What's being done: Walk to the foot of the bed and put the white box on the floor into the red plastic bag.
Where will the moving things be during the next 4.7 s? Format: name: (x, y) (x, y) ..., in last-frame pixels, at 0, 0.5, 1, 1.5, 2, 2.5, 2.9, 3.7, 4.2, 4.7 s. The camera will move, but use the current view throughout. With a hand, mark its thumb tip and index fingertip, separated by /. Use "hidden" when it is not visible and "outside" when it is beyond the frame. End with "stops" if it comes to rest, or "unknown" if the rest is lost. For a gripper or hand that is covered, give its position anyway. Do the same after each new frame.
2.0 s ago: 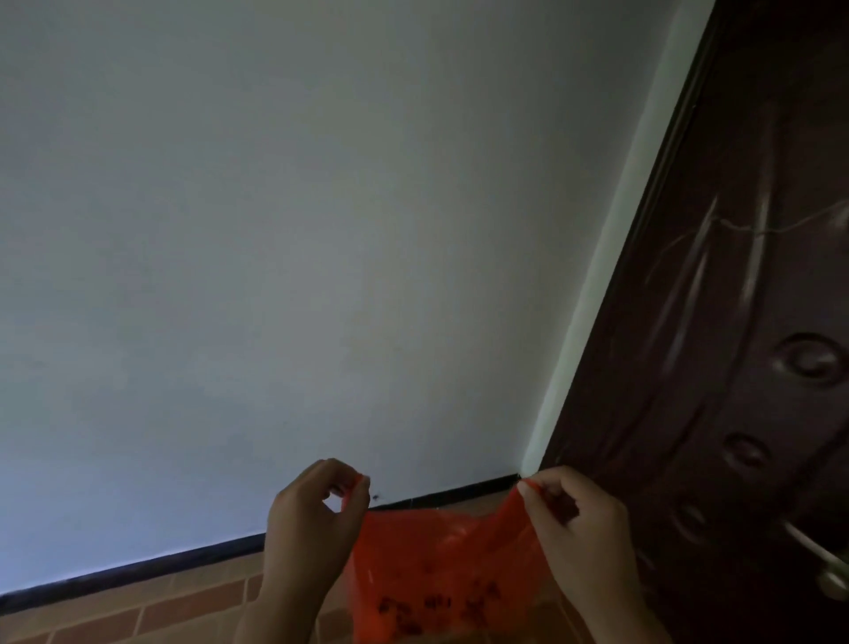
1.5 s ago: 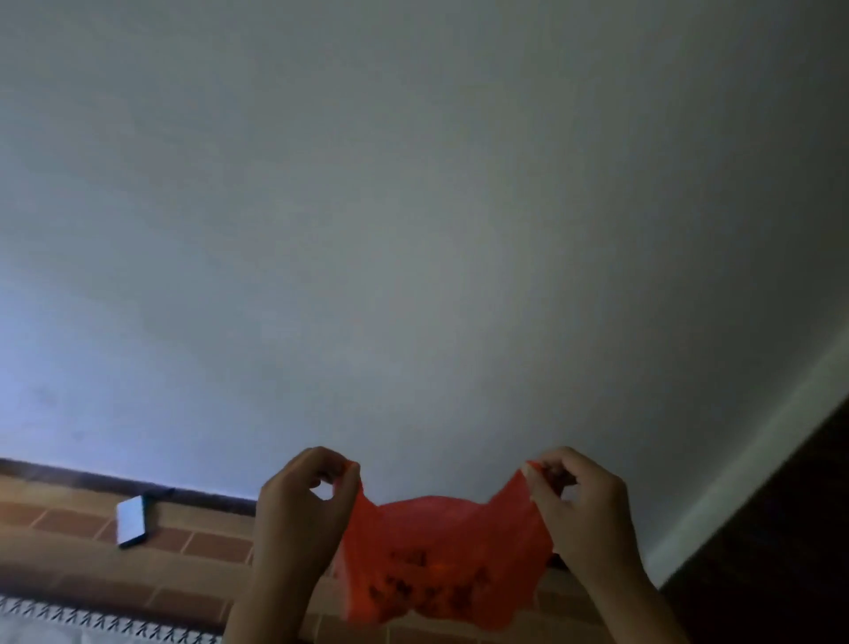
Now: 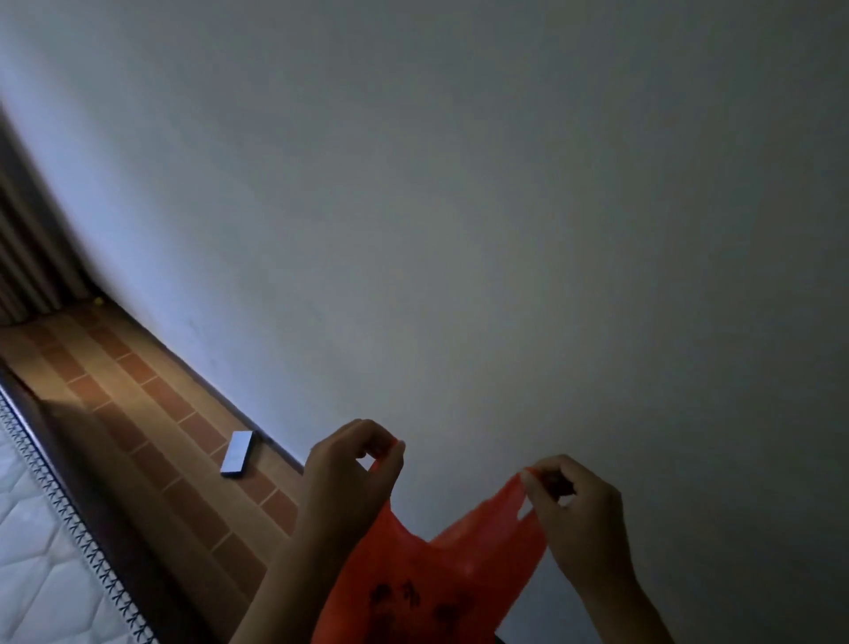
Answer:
red plastic bag: (424, 584) (382, 400) (313, 353) (261, 383) (169, 315) (53, 321) (20, 317) (33, 304) (104, 378) (145, 412)
left hand: (398, 448)/(395, 455) (332, 339)/(330, 340) (262, 316)/(261, 312) (187, 329)/(188, 326) (94, 277)/(87, 274) outside outside outside (70, 382)/(69, 381) (113, 414)/(112, 416)
right hand: (525, 479)/(529, 488) (424, 362)/(423, 362) (340, 322)/(341, 319) (273, 324)/(275, 323) (202, 278)/(202, 276) (106, 265)/(102, 259) (60, 256)/(57, 252) (66, 291)/(69, 291) (119, 361)/(121, 360) (160, 388)/(164, 388)

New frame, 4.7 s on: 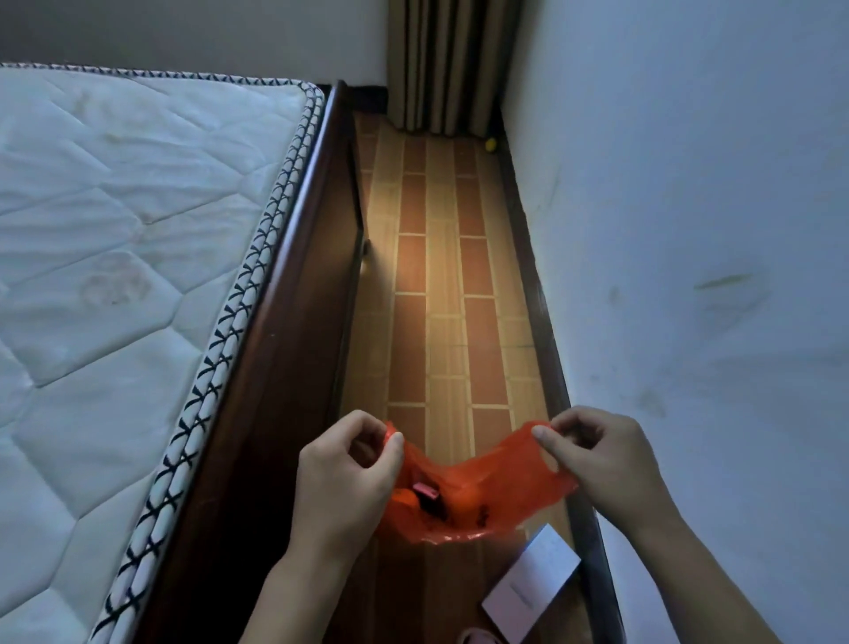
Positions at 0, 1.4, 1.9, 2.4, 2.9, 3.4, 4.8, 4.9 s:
red plastic bag: (464, 498) (453, 533) (463, 526) (440, 531) (448, 521) (438, 509) (447, 507) (446, 503)
left hand: (400, 437)/(392, 455) (439, 516)/(433, 499) (441, 540)/(448, 501) (435, 525)/(428, 501) (444, 485)/(452, 462) (399, 503)/(407, 465) (426, 503)/(423, 473) (428, 506)/(425, 480)
right hand: (534, 433)/(545, 448) (477, 526)/(468, 515) (478, 460)/(465, 459) (455, 506)/(457, 495) (450, 541)/(444, 492) (473, 537)/(472, 505) (452, 593)/(459, 582) (449, 586)/(435, 547)

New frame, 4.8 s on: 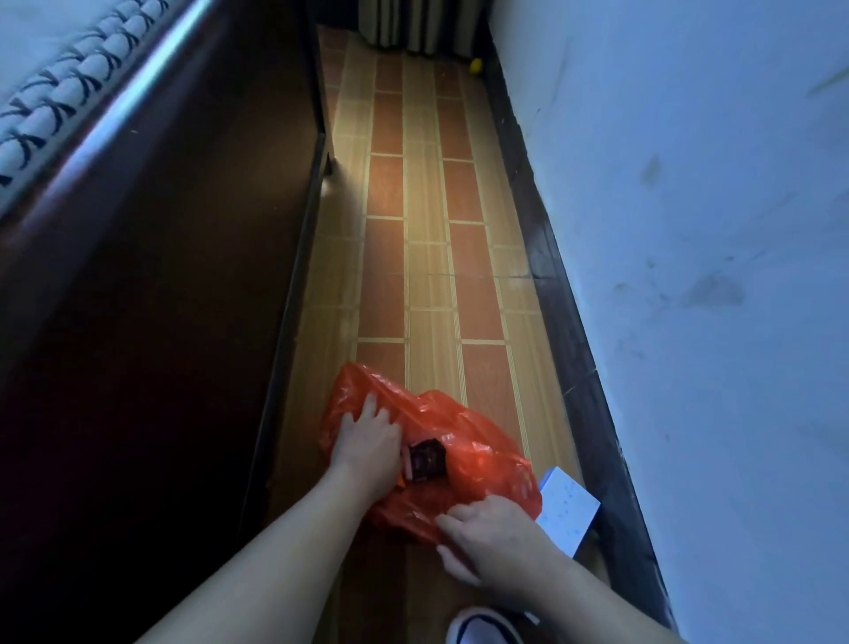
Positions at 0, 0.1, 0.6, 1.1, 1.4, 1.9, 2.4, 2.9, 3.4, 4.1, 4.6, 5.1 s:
red plastic bag: (435, 451) (434, 447) (432, 456) (457, 455) (463, 466) (452, 462) (449, 468) (428, 480) (430, 468) (441, 442) (448, 452) (505, 423)
white Anker box: (560, 518) (560, 518) (560, 518) (560, 518) (560, 518) (544, 562) (602, 461) (475, 446) (490, 428) (437, 453) (439, 442) (488, 423)
left hand: (407, 448)/(403, 413) (410, 452)/(405, 421) (410, 473)/(412, 403) (429, 442)/(423, 431) (464, 445)/(474, 447) (481, 450)/(494, 449) (449, 407)/(462, 408) (417, 435)/(403, 384) (407, 377)/(402, 381) (396, 385)/(409, 375) (433, 372)/(427, 374) (476, 282)/(470, 291)
right hand: (443, 558)/(452, 544) (439, 549)/(420, 501) (478, 483)/(480, 400) (591, 554)/(562, 507) (565, 556)/(525, 497) (560, 598)/(539, 527) (655, 501)/(639, 403) (517, 497)/(507, 418) (544, 477)/(530, 410) (453, 476)/(459, 439) (531, 430)/(524, 415) (625, 350)/(614, 341)

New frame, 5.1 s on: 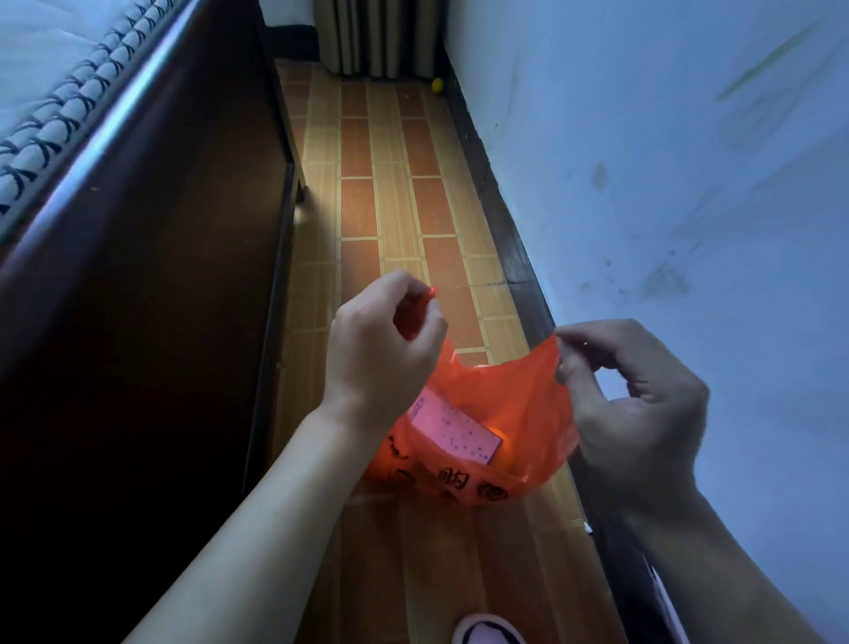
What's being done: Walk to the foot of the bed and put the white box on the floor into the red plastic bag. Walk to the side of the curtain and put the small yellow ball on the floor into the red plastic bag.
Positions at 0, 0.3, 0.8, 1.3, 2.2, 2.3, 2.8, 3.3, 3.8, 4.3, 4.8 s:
red plastic bag: (471, 428) (467, 417) (454, 401) (484, 307) hidden hidden hidden hidden hidden hidden hidden
white Anker box: (451, 429) (443, 400) (432, 387) (481, 287) hidden hidden hidden hidden hidden hidden hidden
left hand: (433, 297)/(428, 305) (428, 332)/(423, 337) (416, 328)/(412, 339) (397, 215)/(397, 221) unknown
right hand: (575, 348)/(563, 340) (539, 380)/(526, 366) (515, 364)/(509, 357) (640, 205)/(624, 175) unknown

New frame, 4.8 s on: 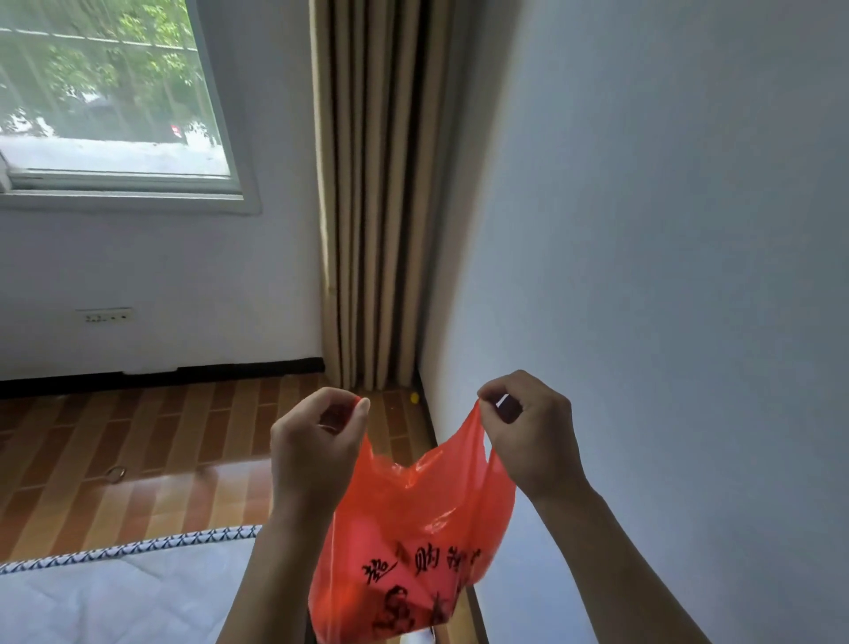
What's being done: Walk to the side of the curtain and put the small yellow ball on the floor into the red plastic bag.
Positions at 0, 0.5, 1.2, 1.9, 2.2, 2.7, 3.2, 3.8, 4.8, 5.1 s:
red plastic bag: (409, 538) (398, 345) (349, 334) (379, 343) (375, 373) (370, 394) (365, 399) (364, 415) (364, 430) (369, 431)
white Anker box: (405, 551) (395, 356) (351, 359) (380, 363) (376, 394) (372, 410) (361, 412) (360, 428) stops
left hand: (363, 405)/(362, 405) (356, 333)/(354, 331) (327, 311)/(324, 310) (359, 345)/(357, 345) (359, 372)/(357, 372) (358, 390)/(356, 391) (347, 391)/(343, 391) (345, 411)/(350, 387) (352, 430)/(353, 413) (360, 430)/(355, 426)
right hand: (491, 400)/(482, 399) (454, 314)/(448, 311) (400, 312)/(391, 308) (411, 341)/(404, 337) (400, 370)/(396, 368) (387, 393)/(385, 392) (384, 381)/(381, 380) (366, 411)/(364, 390) (371, 432)/(358, 423) (381, 428)/(375, 416)

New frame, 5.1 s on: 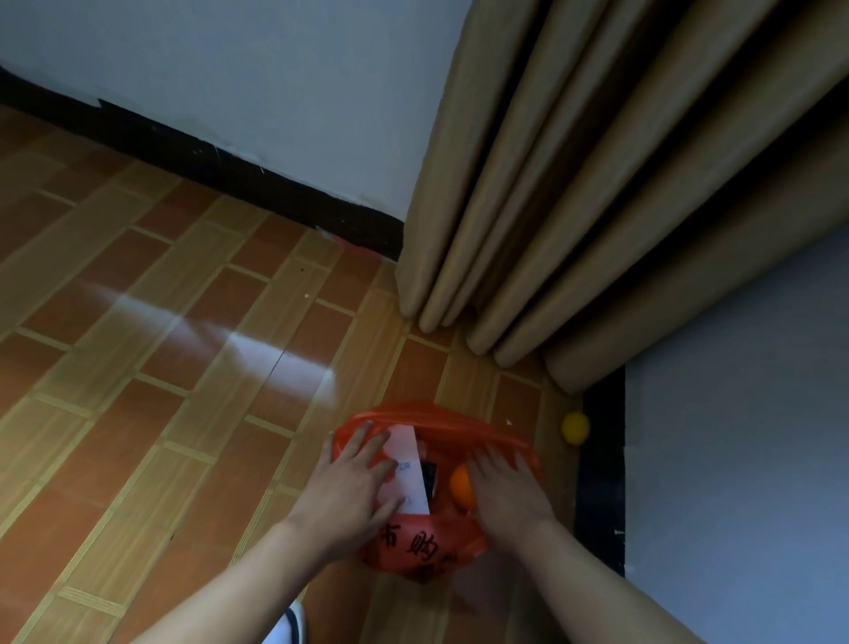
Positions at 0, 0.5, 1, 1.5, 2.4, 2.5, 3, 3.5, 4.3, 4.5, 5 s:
red plastic bag: (431, 491) (428, 488) (441, 487) (443, 487) (427, 491) (422, 493) (437, 489) (440, 490) (470, 442) (475, 423) (447, 426)
white Anker box: (405, 471) (405, 471) (405, 471) (405, 471) (405, 471) (405, 471) (405, 471) (405, 471) (471, 442) (474, 433) (440, 443)
small yellow ball: (574, 428) (574, 428) (574, 428) (558, 438) (480, 415) (465, 446) (438, 479) (438, 479) (457, 420) (463, 399) (442, 403)
left hand: (407, 489)/(401, 453) (401, 497)/(407, 460) (408, 483)/(412, 421) (406, 485)/(405, 427) (362, 491)/(383, 434) (358, 485)/(382, 434) (420, 449)/(407, 434) (438, 399)/(434, 394) (449, 376)/(435, 379) (442, 347)/(434, 351) (424, 366)/(409, 369)
right hand: (467, 493)/(464, 443) (446, 476)/(435, 431) (551, 438)/(562, 413) (558, 456)/(559, 432) (472, 433)/(468, 381) (459, 466)/(448, 411) (474, 456)/(501, 396) (509, 433)/(510, 439) (532, 404)/(533, 409) (587, 355)/(580, 361) (521, 376)/(517, 387)

